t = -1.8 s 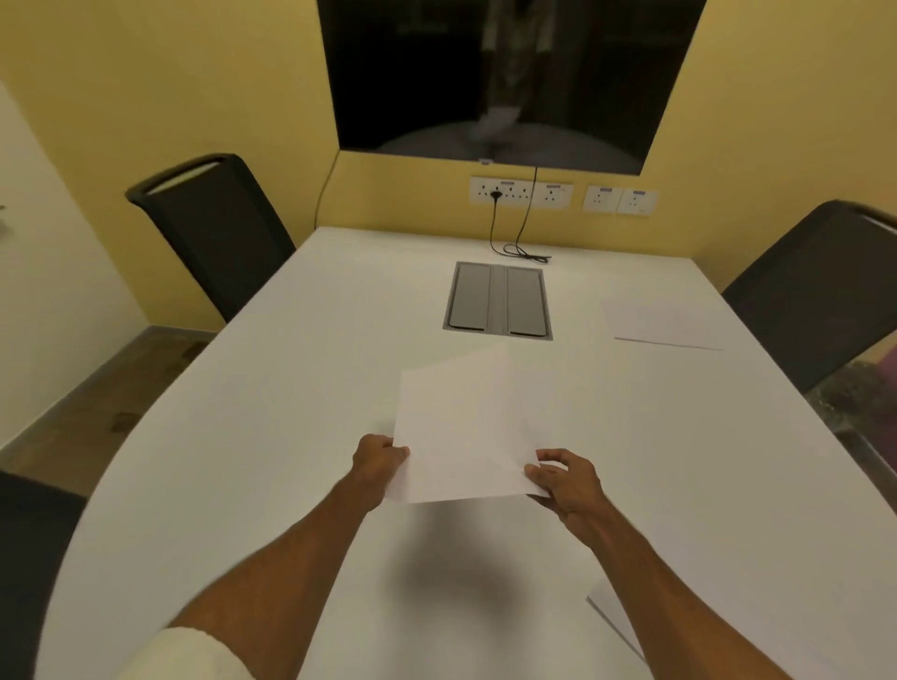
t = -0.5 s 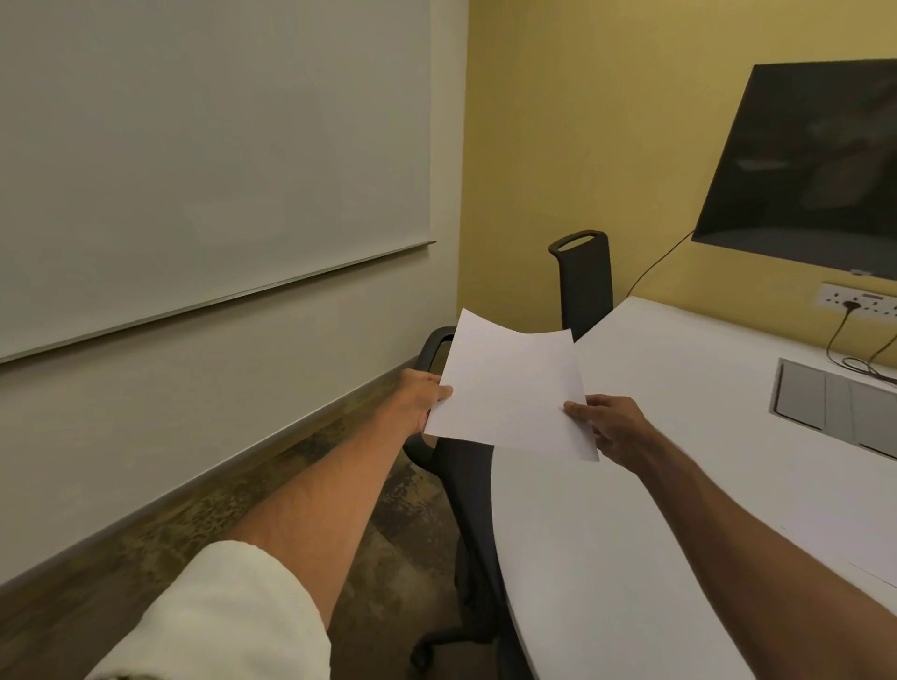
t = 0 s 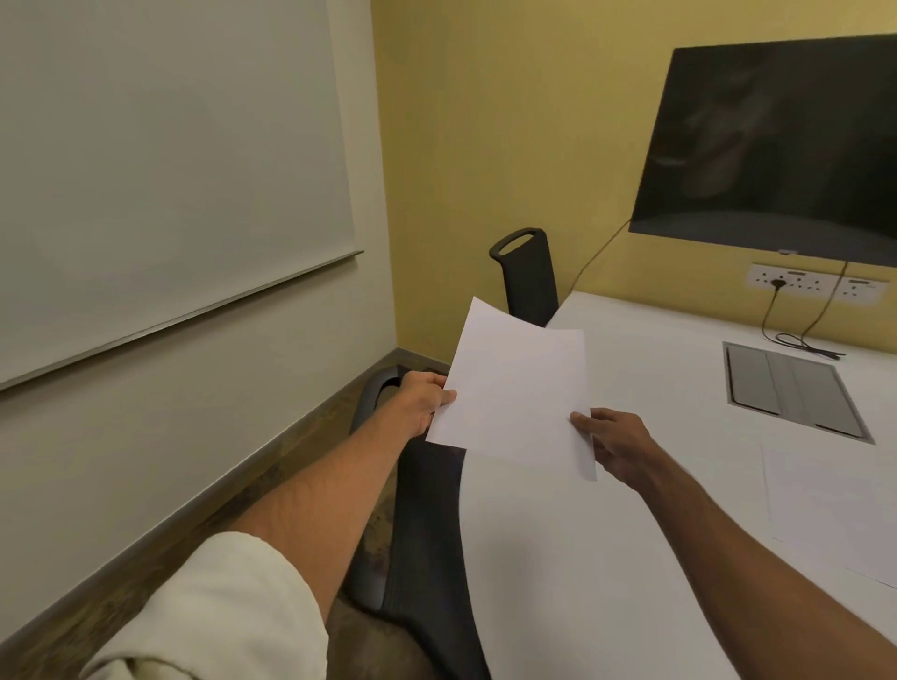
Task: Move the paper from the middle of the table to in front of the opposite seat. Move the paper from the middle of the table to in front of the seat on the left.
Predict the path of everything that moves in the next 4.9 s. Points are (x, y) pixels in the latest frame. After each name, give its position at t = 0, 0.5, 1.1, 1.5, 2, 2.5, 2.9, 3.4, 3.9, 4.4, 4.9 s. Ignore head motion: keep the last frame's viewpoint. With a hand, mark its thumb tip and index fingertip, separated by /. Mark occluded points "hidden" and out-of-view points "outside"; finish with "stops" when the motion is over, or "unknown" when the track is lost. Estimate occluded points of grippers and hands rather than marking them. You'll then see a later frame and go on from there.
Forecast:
white sheet of paper: (516, 390) (590, 380) (626, 460) (609, 513) (597, 542) (597, 547) (599, 548) (595, 540) stops
left hand: (458, 396)/(457, 391) (528, 375)/(533, 369) (559, 428)/(569, 421) (552, 474)/(560, 466) (548, 497)/(556, 491) (550, 498)/(573, 493) (552, 500)/(573, 494) (560, 496)/(577, 477) (565, 479)/(589, 449) (658, 588)/(683, 533) outside
right hand: (574, 418)/(574, 419) (628, 416)/(630, 414) (629, 511)/(638, 514) (598, 563)/(607, 565) (590, 581)/(613, 594) (589, 588)/(629, 593) (595, 593)/(630, 596) (599, 575)/(636, 593) (591, 556)/(656, 575) (697, 673)/outside outside

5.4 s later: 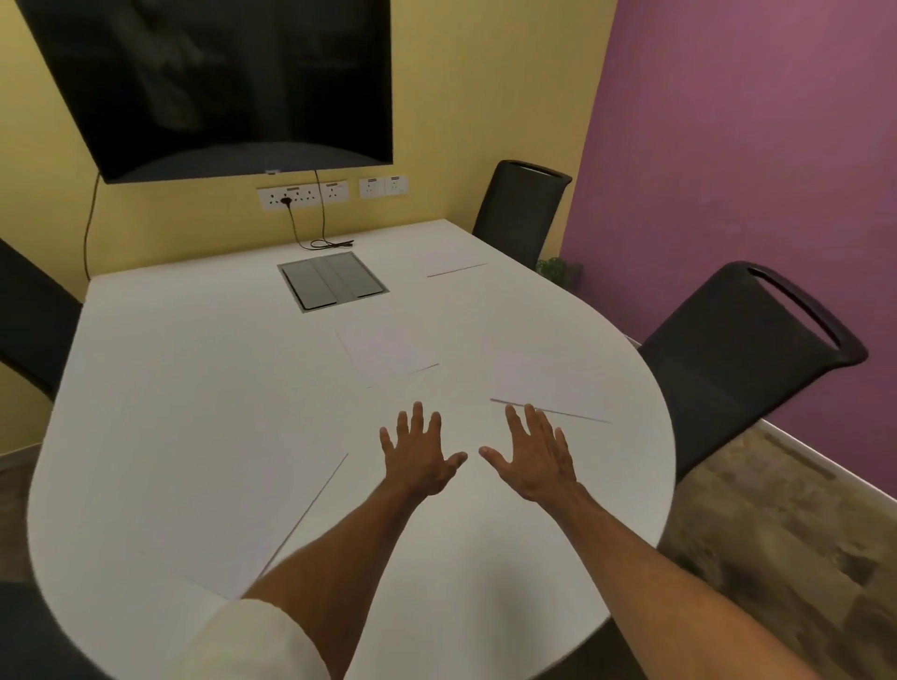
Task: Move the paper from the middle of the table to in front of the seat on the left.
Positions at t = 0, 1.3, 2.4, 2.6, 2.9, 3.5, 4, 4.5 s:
white sheet of paper: (385, 346) (385, 346) (405, 373) (406, 366) (395, 354) (69, 460) outside hidden
left hand: (462, 445)/(431, 406) (397, 365)/(369, 358) (398, 389)/(371, 383) (389, 376)/(363, 389) (368, 368)/(370, 369) outside unknown
right hand: (481, 441)/(510, 400) (425, 356)/(434, 339) (437, 356)/(437, 351) (443, 346)/(443, 341) (440, 330)/(438, 325) (190, 403)/(186, 396) outside unknown

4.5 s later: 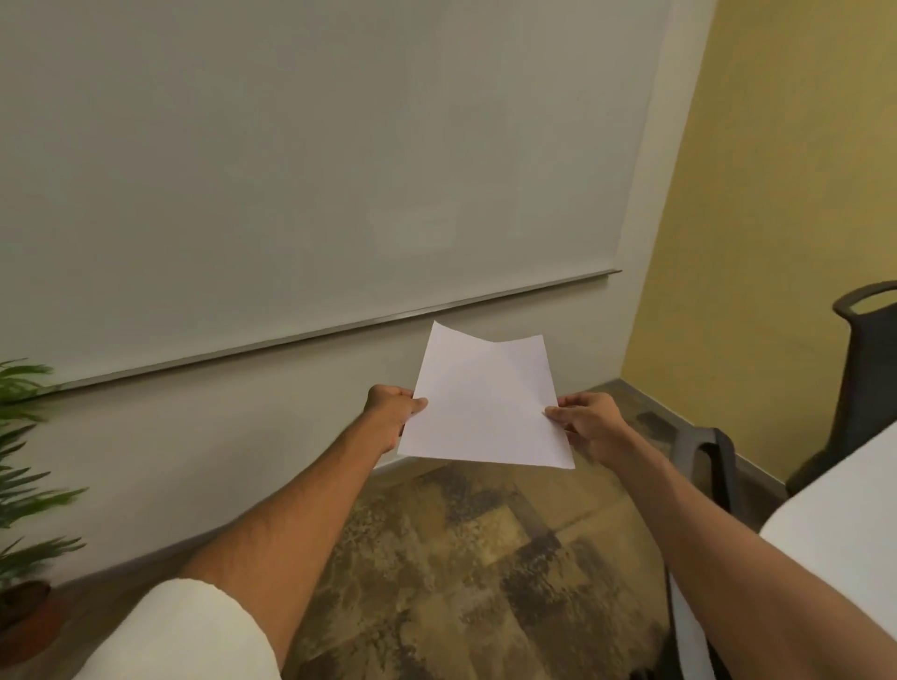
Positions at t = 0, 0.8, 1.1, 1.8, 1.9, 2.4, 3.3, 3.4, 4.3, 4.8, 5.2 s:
white sheet of paper: (485, 401) (594, 304) (631, 291) (791, 263) (814, 263) outside outside outside outside outside outside
left hand: (427, 406)/(423, 403) (555, 303)/(554, 302) (598, 286)/(597, 286) (752, 262)/(750, 257) (779, 259)/(777, 254) outside outside outside outside outside outside
right hand: (545, 415)/(552, 409) (630, 320)/(638, 317) (665, 307)/(673, 307) (826, 276)/(836, 278) (851, 277)/(861, 278) outside outside outside outside outside outside

